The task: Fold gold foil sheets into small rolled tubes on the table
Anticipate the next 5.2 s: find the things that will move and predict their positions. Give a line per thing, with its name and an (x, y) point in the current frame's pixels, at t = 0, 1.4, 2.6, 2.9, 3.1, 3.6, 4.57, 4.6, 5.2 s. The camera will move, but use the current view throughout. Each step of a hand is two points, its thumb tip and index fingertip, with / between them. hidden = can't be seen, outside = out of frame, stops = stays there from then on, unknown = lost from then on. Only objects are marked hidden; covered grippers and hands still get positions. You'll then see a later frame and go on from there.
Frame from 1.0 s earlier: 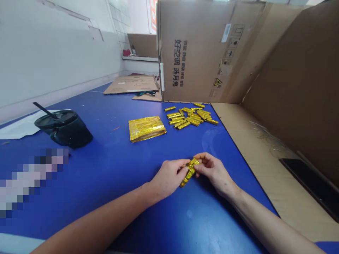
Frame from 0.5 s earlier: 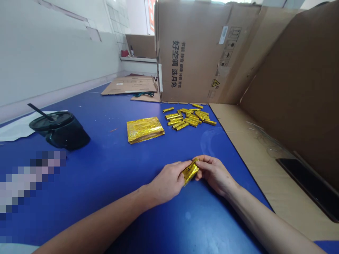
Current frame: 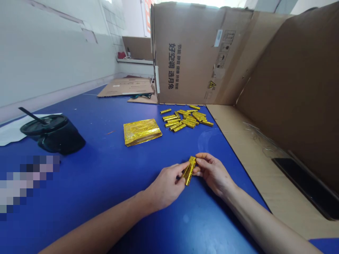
folded gold foil sheet: (190, 171) (185, 162) (188, 165) stops
left hand: (185, 178)/(194, 162) (184, 173)/(189, 155) (188, 175)/(193, 164) (188, 175)/(194, 165) (188, 173)/(195, 161) (189, 175)/(195, 158) (189, 173)/(194, 163) (189, 174)/(193, 163) (188, 172)/(191, 165)
right hand: (196, 160)/(197, 156) (188, 175)/(186, 154) (193, 172)/(188, 156) (192, 172)/(189, 158) (192, 173)/(187, 160) (193, 173)/(188, 159) (194, 172)/(188, 163) (194, 172)/(188, 163) (197, 167)/(192, 164)

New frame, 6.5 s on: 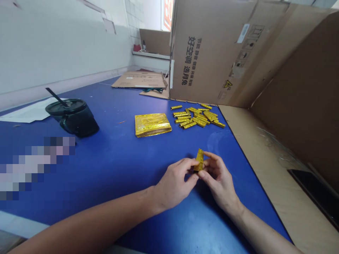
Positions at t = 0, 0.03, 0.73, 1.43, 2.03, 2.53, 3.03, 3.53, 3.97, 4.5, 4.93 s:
folded gold foil sheet: (200, 161) (200, 161) (203, 161) (201, 161) (200, 164) (198, 165) (199, 164) (200, 161) (199, 166) (195, 167) (198, 168)
left hand: (198, 174)/(202, 164) (198, 175)/(203, 164) (200, 171)/(201, 164) (194, 160)/(194, 156) (195, 161)/(194, 158) (192, 163)/(194, 160) (195, 160)/(195, 160) (194, 157)/(188, 155) (193, 159)/(192, 161) (195, 168)/(194, 168) (190, 162)/(192, 157)
right hand: (199, 170)/(204, 154) (199, 170)/(205, 152) (203, 166)/(209, 149) (209, 163)/(210, 157) (206, 166)/(204, 160) (204, 168)/(202, 164) (204, 168)/(200, 164) (206, 167)/(204, 159) (199, 173)/(199, 155) (199, 174)/(192, 161) (200, 171)/(201, 163)

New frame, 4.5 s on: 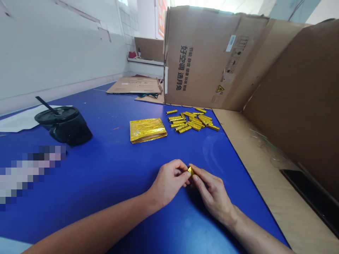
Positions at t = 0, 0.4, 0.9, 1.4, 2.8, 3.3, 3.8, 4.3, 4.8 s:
folded gold foil sheet: (191, 172) (194, 173) (191, 163) (192, 165) (195, 170) (196, 171) (194, 172) stops
left hand: (191, 173)/(189, 174) (185, 168)/(187, 162) (182, 161)/(180, 159) (185, 165)/(183, 163) (182, 174)/(191, 169) (189, 174)/(198, 169) (187, 173)/(196, 170) (186, 173)/(193, 168) (186, 174)/(191, 172)
right hand: (194, 179)/(187, 166) (195, 176)/(196, 168) (201, 168)/(206, 166) (201, 167)/(201, 167) (205, 162)/(205, 164) (204, 162)/(204, 165) (197, 170)/(196, 161) (197, 170)/(195, 170) (196, 171)/(195, 170)

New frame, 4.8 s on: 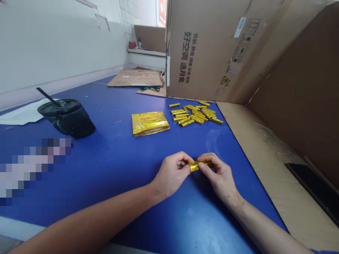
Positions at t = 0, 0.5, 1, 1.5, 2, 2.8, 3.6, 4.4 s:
folded gold foil sheet: (197, 167) (198, 166) (201, 167) (197, 162) (197, 165) (195, 162) (194, 161) (193, 160)
left hand: (189, 166)/(195, 164) (189, 169)/(197, 167) (191, 168)/(198, 168) (191, 163)/(192, 158) (194, 162)/(193, 159) (190, 155)/(190, 158) (192, 162)/(193, 156) (191, 157)/(192, 153)
right hand: (199, 164)/(198, 162) (193, 170)/(192, 162) (194, 168)/(191, 164) (200, 162)/(198, 156) (199, 164)/(197, 161) (203, 160)/(197, 162) (200, 163)/(199, 156) (202, 160)/(201, 156)

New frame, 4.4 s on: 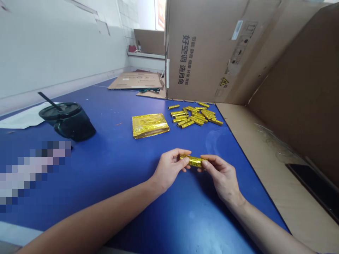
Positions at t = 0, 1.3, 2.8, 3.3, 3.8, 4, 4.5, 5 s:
folded gold foil sheet: (193, 162) (193, 161) (194, 155) (194, 157) (195, 158) (196, 158) (192, 159) (194, 162)
left hand: (191, 159)/(191, 154) (190, 156)/(188, 155) (187, 153)/(185, 156) (188, 156)/(182, 152) (190, 157)/(188, 151) (191, 157)/(188, 152) (192, 157)/(189, 154) (193, 160)/(190, 157)

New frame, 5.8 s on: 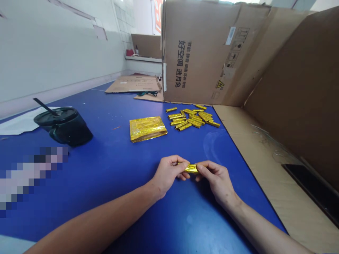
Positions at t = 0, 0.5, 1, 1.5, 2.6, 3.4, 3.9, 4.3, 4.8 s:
left hand: (191, 163)/(190, 165) (190, 160)/(189, 164) (191, 164)/(189, 163) (186, 158)/(184, 158) (186, 159)/(184, 159) (191, 167)/(189, 161) (189, 161)/(188, 161) (185, 157)/(184, 158) (186, 159)/(184, 158)
right hand: (198, 165)/(194, 168) (198, 164)/(193, 166) (198, 164)/(194, 162) (200, 163)/(197, 162) (199, 163)/(196, 162) (196, 166)/(195, 163) (198, 164)/(194, 165) (199, 162)/(197, 160) (199, 162)/(198, 158)

